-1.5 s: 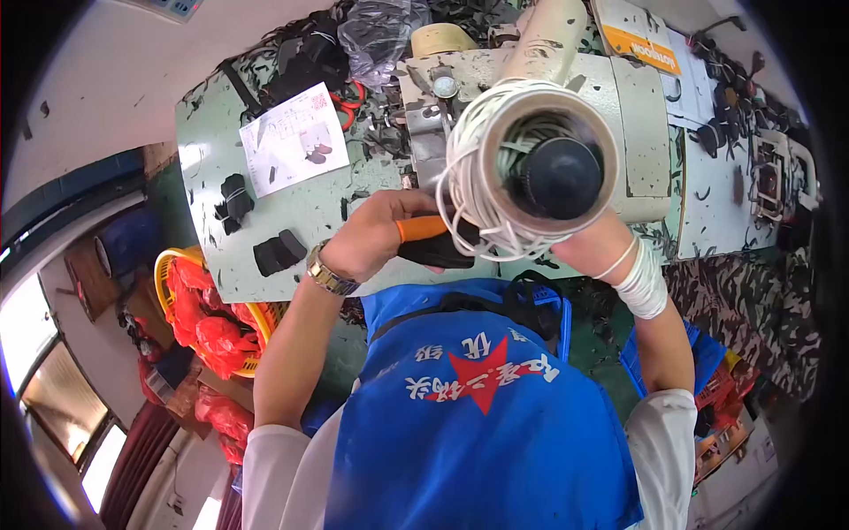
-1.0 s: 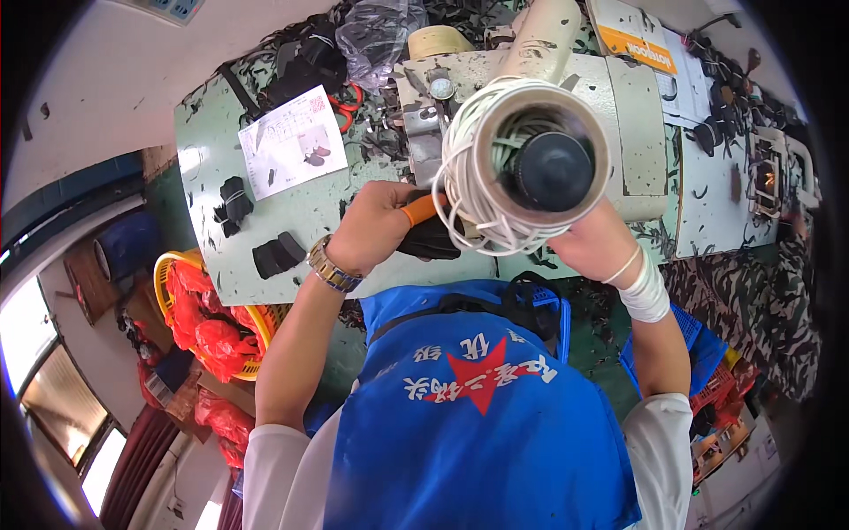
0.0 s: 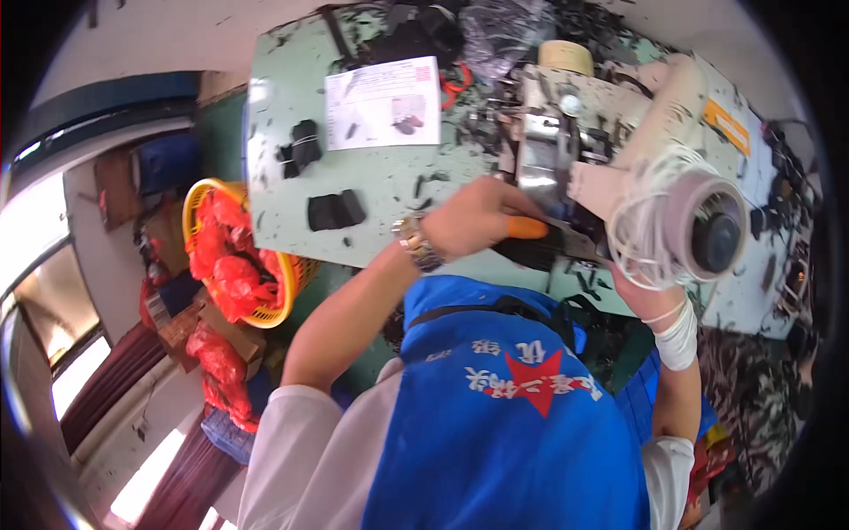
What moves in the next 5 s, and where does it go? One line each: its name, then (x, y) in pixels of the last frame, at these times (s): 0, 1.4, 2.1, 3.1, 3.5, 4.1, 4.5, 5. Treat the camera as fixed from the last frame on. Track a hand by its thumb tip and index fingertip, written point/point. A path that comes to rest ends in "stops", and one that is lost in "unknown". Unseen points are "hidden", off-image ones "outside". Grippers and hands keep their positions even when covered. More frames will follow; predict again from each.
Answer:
stack of black fabric pieces: (531, 248) (517, 256) (525, 234) hidden hidden hidden (533, 347) (701, 227)
left hand: (540, 225)/(541, 223) (519, 247)/(516, 251) (526, 211)/(526, 214) (536, 222)/(534, 224) (528, 228)/(528, 226) (556, 354)/(572, 334) (545, 340)/(550, 328) (471, 137)/(490, 140)
right hand: (607, 266)/(596, 223) (596, 282)/(605, 264) (597, 245)/(594, 206) (595, 239)/(593, 213) (596, 244)/(593, 219) (501, 371)/(496, 342) (502, 376)/(500, 349) (683, 207)/(698, 208)

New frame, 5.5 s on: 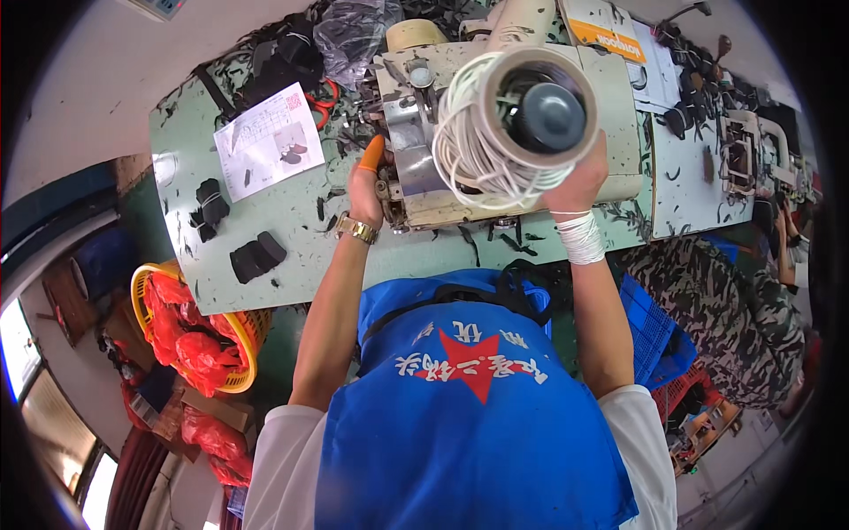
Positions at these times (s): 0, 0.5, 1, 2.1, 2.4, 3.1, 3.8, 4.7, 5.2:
stack of black fabric pieces: (628, 155) (643, 165) (653, 172) (644, 166) (659, 184) (642, 154) (618, 122) (639, 147) (647, 159)
left hand: (375, 137)/(390, 153) (389, 118)/(393, 105) (405, 121)/(409, 111) (394, 135)/(406, 118) (391, 134)/(403, 116) (386, 123)/(393, 110) (387, 104)/(389, 91) (378, 87)/(383, 71) (381, 94)/(384, 83)
right hand: (547, 133)/(566, 124) (584, 156)/(589, 125) (620, 181)/(638, 157) (631, 156)/(635, 167) (640, 165)/(649, 173) (642, 162)/(619, 147) (589, 106)/(607, 107) (648, 177)/(621, 147) (629, 183)/(623, 154)

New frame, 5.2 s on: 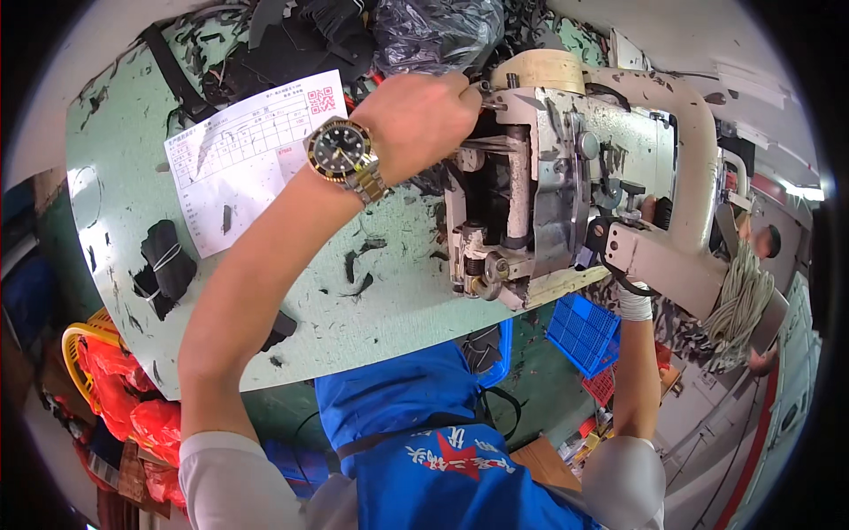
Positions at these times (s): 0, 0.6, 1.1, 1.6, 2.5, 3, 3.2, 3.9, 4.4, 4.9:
stack of black fabric pieces: (662, 212) (667, 206) (671, 213) (676, 227) (659, 211) (648, 200) (644, 190) (643, 196) (485, 328) (485, 379)
left hand: (463, 117)/(469, 102) (451, 99)/(453, 87) (488, 155)/(492, 128) (488, 162)/(493, 138) (385, 137)/(393, 116) (390, 138)/(376, 117) (410, 134)/(373, 121) (378, 182)/(386, 141) (484, 346)/(485, 310) (506, 383)/(498, 348)
right hand: (645, 231)/(639, 202) (656, 219)/(630, 199) (652, 226)/(652, 199) (657, 220)/(639, 212) (665, 216)/(642, 197) (638, 185)/(644, 188) (639, 179)/(646, 181) (638, 186)/(642, 187) (486, 363)/(528, 316) (530, 264)/(525, 274)

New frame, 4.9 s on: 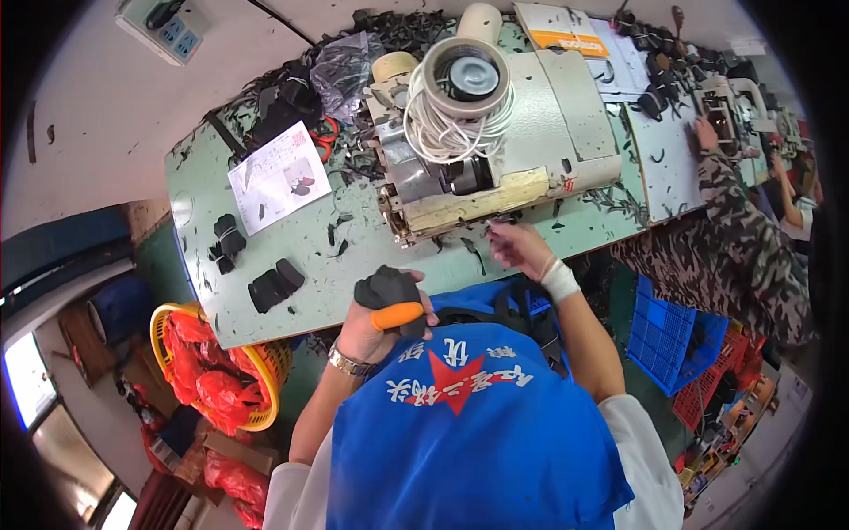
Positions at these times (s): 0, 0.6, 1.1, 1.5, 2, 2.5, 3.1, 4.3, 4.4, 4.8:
stack of black fabric pieces: (391, 294) (418, 284) (445, 274) (408, 243) (419, 254) (429, 257) (442, 261) (449, 256) (446, 259) (402, 269)
left hand: (404, 294)/(412, 275) (447, 300)/(443, 278) (446, 250)/(466, 233) (414, 207)/(424, 213) (392, 204)/(402, 198) (375, 206)/(384, 207) (416, 229)/(415, 206) (422, 213)/(421, 207) (407, 215)/(408, 215) (353, 224)/(356, 215)
right hand: (494, 228)/(495, 240) (487, 238)/(496, 255) (461, 222)/(448, 226) (494, 178)/(493, 178) (536, 158)/(541, 146) (495, 201)/(498, 193) (476, 206)/(475, 195) (474, 205)/(475, 191) (480, 203)/(481, 186) (512, 175)/(529, 162)

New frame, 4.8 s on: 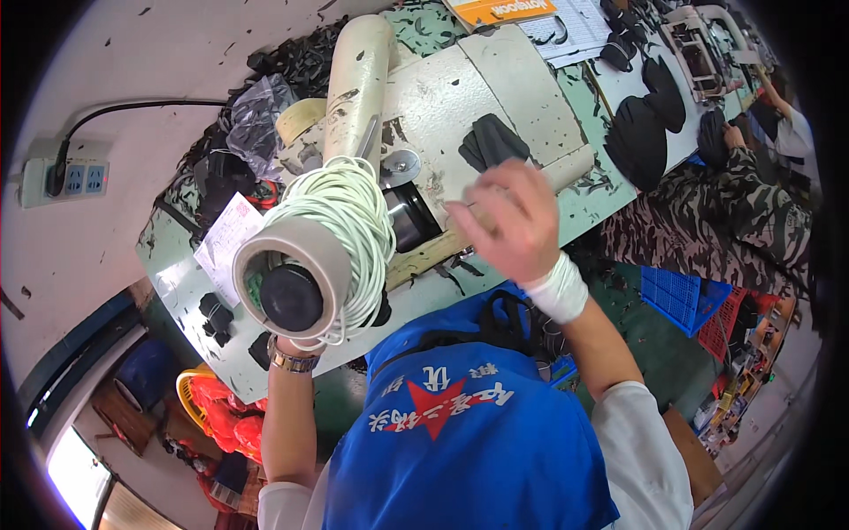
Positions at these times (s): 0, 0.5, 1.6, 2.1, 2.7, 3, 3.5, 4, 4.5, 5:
stack of black fabric pieces: (379, 310) (380, 303) (409, 329) (394, 322) hidden hidden hidden hidden (438, 371) (399, 278)
left hand: (319, 280)/(321, 267) (305, 269)/(312, 259) (395, 318)/(394, 307) (380, 300)/(387, 301) (352, 279)/(350, 251) (341, 279)/(352, 246) (356, 283)/(348, 240) (374, 276)/(372, 256) (421, 376)/(428, 361) (369, 271)/(372, 278)
right hand: (461, 209)/(476, 194) (430, 265)/(427, 254) (456, 219)/(451, 192) (446, 259)/(449, 251) (446, 254)/(442, 245) (440, 245)/(431, 229) (443, 250)/(436, 240) (424, 255)/(413, 243) (487, 167)/(493, 157) (434, 250)/(426, 235)

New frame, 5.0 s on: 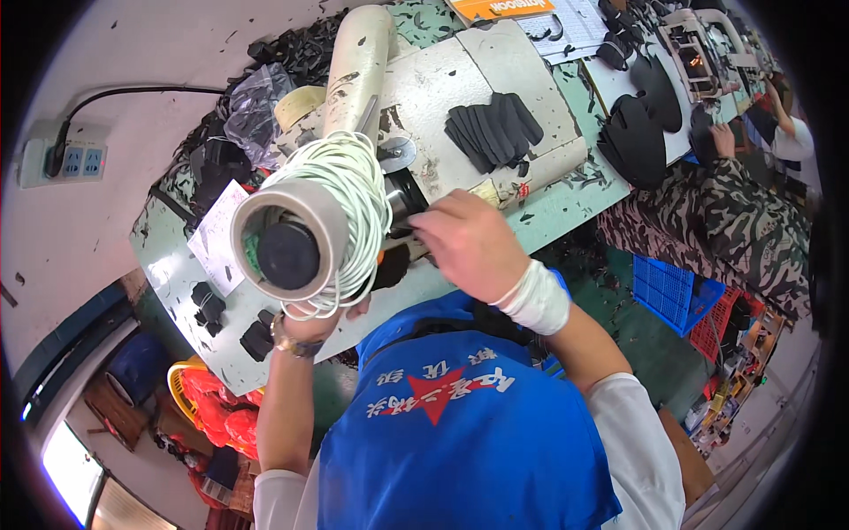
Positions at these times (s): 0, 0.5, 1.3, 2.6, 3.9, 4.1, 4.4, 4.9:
black fabric strip: hidden hidden hidden hidden (488, 136) (478, 179) (413, 268) (436, 245)
left hand: (362, 258)/(364, 266) (338, 263)/(348, 265) (317, 268)/(326, 272) (352, 264)/(349, 251) (406, 296)/(409, 287) (431, 285)/(436, 274) (403, 283)/(411, 283) (413, 256)/(416, 263)
right hand: (427, 238)/(420, 222) (435, 238)/(430, 225) (432, 235)/(431, 223) (403, 235)/(403, 219) (496, 133)/(500, 126) (491, 190)/(489, 192) (428, 270)/(425, 278) (453, 272)/(447, 273)

